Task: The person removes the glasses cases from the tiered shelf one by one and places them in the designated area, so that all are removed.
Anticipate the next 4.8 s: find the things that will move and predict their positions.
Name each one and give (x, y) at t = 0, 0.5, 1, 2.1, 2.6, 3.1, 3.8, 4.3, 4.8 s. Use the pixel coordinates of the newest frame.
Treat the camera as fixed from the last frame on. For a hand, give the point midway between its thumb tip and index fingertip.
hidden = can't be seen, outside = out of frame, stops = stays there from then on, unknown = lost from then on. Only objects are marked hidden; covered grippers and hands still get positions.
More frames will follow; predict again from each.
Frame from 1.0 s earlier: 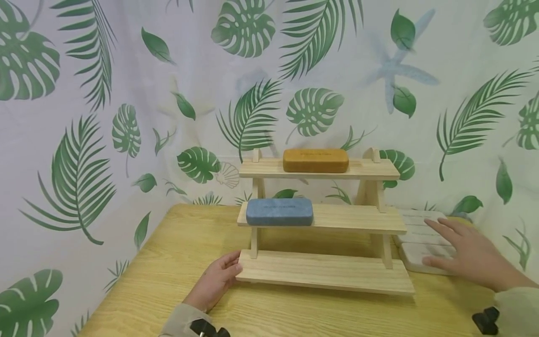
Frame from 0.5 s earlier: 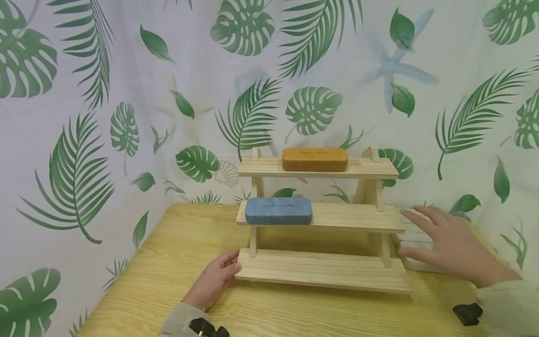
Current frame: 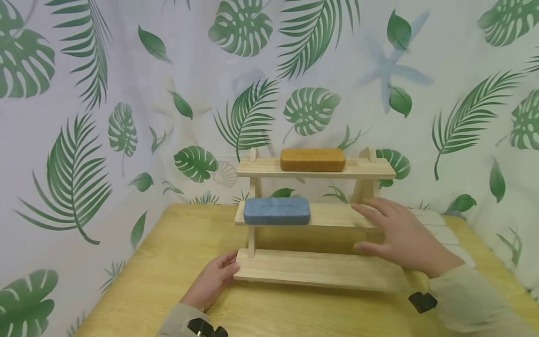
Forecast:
blue glasses case: (276, 211) (276, 211) (276, 211) (276, 211) (276, 212) (276, 213) (282, 220) (288, 225) (298, 229)
right hand: (353, 220) (326, 218) (304, 215) (274, 208) (271, 211) (272, 212) (277, 218) (283, 222) (293, 225)

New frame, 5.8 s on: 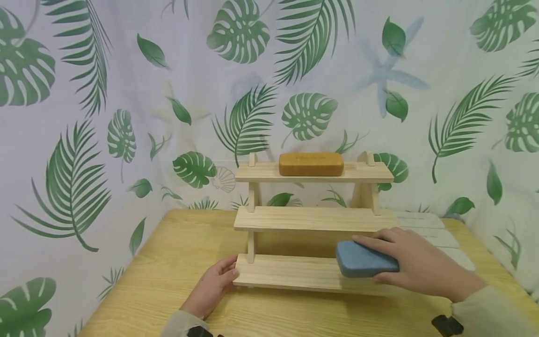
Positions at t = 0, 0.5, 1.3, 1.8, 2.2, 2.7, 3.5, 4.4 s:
blue glasses case: (375, 258) (413, 269) (441, 278) (436, 281) (437, 280) (435, 281) (428, 286) (428, 286)
right hand: (361, 251) (401, 262) (428, 269) (426, 274) (426, 275) (425, 274) (416, 260) (390, 226)

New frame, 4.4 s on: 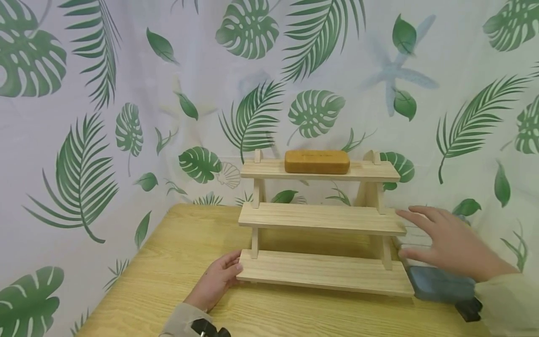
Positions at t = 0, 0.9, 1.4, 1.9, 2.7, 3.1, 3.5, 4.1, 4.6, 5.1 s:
orange glasses case: (317, 162) (317, 162) (317, 162) (317, 162) (317, 164) (320, 168) (331, 172) (372, 201) (395, 224) (431, 262)
right hand: (395, 226) (349, 190) (326, 171) (312, 164) (310, 166) (311, 170) (323, 175) (361, 200) (383, 219) (413, 252)

